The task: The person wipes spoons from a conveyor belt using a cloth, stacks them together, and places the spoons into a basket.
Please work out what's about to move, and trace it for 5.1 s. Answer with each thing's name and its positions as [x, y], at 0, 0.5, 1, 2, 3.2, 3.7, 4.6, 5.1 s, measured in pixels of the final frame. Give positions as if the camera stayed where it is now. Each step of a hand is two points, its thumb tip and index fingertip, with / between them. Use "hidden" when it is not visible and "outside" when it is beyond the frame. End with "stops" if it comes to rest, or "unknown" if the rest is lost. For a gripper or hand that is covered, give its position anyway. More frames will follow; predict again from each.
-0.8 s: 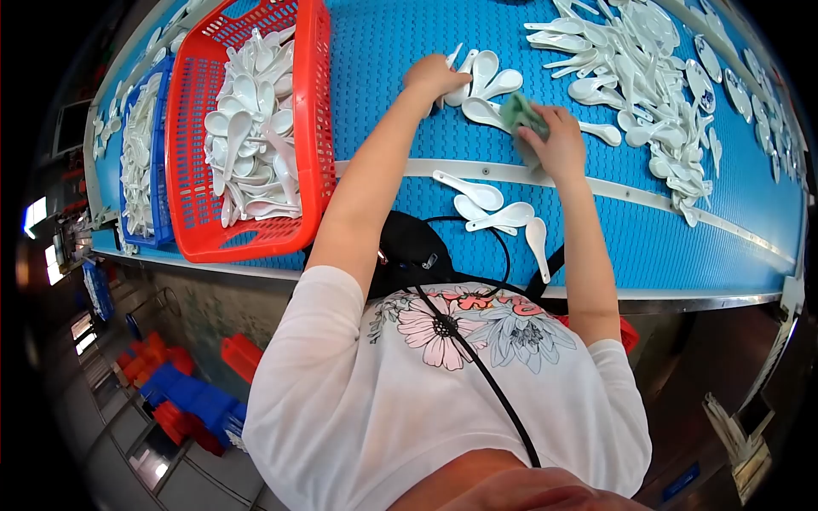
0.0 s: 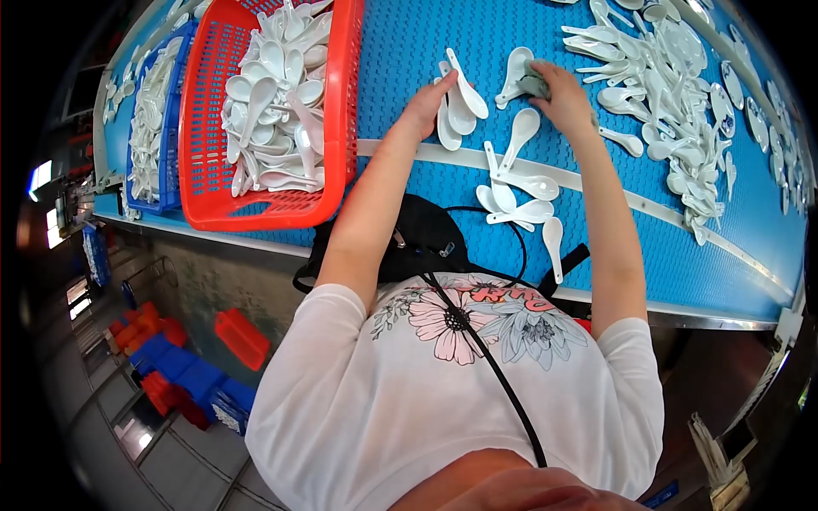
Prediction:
green cloth: [534, 86] [556, 139] [537, 109] [608, 186] [629, 269] stops
bunch of white spoons: [456, 102] [459, 105] [456, 105] [485, 127] hidden hidden hidden hidden
bunch of white spoons: hidden hidden hidden [513, 172] [524, 177] [511, 163] [441, 114] hidden
bunch of white spoons: hidden hidden hidden hidden [573, 187] [521, 212] [544, 209] [479, 219]
white ceramic spoon: [520, 135] [520, 144] [505, 148] hidden hidden hidden hidden hidden
left hand: [455, 72]/[471, 83] [455, 82]/[465, 85] [451, 80]/[455, 84] [489, 140]/[471, 110] [505, 192]/[513, 153] [490, 182]/[489, 159] [418, 141]/[408, 119] [296, 164]/[265, 106]
right hand: [535, 91]/[537, 68] [546, 151]/[556, 132] [502, 106]/[514, 87] [596, 186]/[611, 179] [574, 196]/[586, 188] [522, 228]/[538, 205] [547, 228]/[557, 203] [488, 235]/[491, 205]

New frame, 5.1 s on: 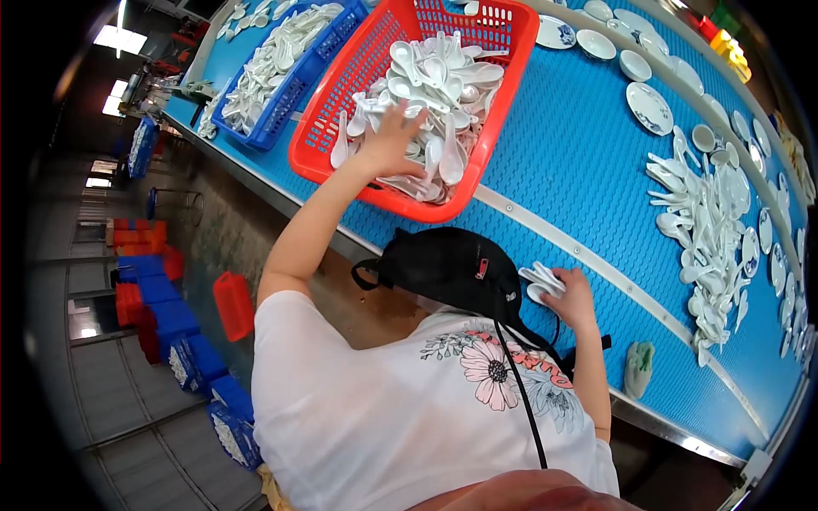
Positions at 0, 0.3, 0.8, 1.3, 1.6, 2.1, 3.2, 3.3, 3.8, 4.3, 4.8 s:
bunch of white spoons: [542, 282] [547, 280] [599, 275] [557, 124] hidden hidden hidden hidden hidden hidden hidden
white ceramic spoon: hidden hidden hidden hidden hidden hidden [725, 331] [726, 330] [697, 333] [681, 319] [679, 317]
left hand: [419, 169]/[420, 108] [432, 118]/[432, 66] [468, 129]/[475, 101] [459, 175]/[467, 153] [461, 173]/[464, 146] [508, 198]/[487, 164] [636, 307]/[637, 284] [665, 336]/[669, 315] [700, 349]/[696, 335] [690, 315]/[685, 314] [688, 315]/[682, 313]
right hand: [545, 297]/[555, 274] [550, 293]/[558, 273] [598, 269]/[599, 258] [573, 113]/[550, 111] [557, 153]/[541, 143] [656, 396]/[658, 385] [720, 349]/[724, 344] [722, 351]/[722, 350] [702, 361]/[696, 355] [744, 311]/[747, 321] [732, 316]/[739, 323]

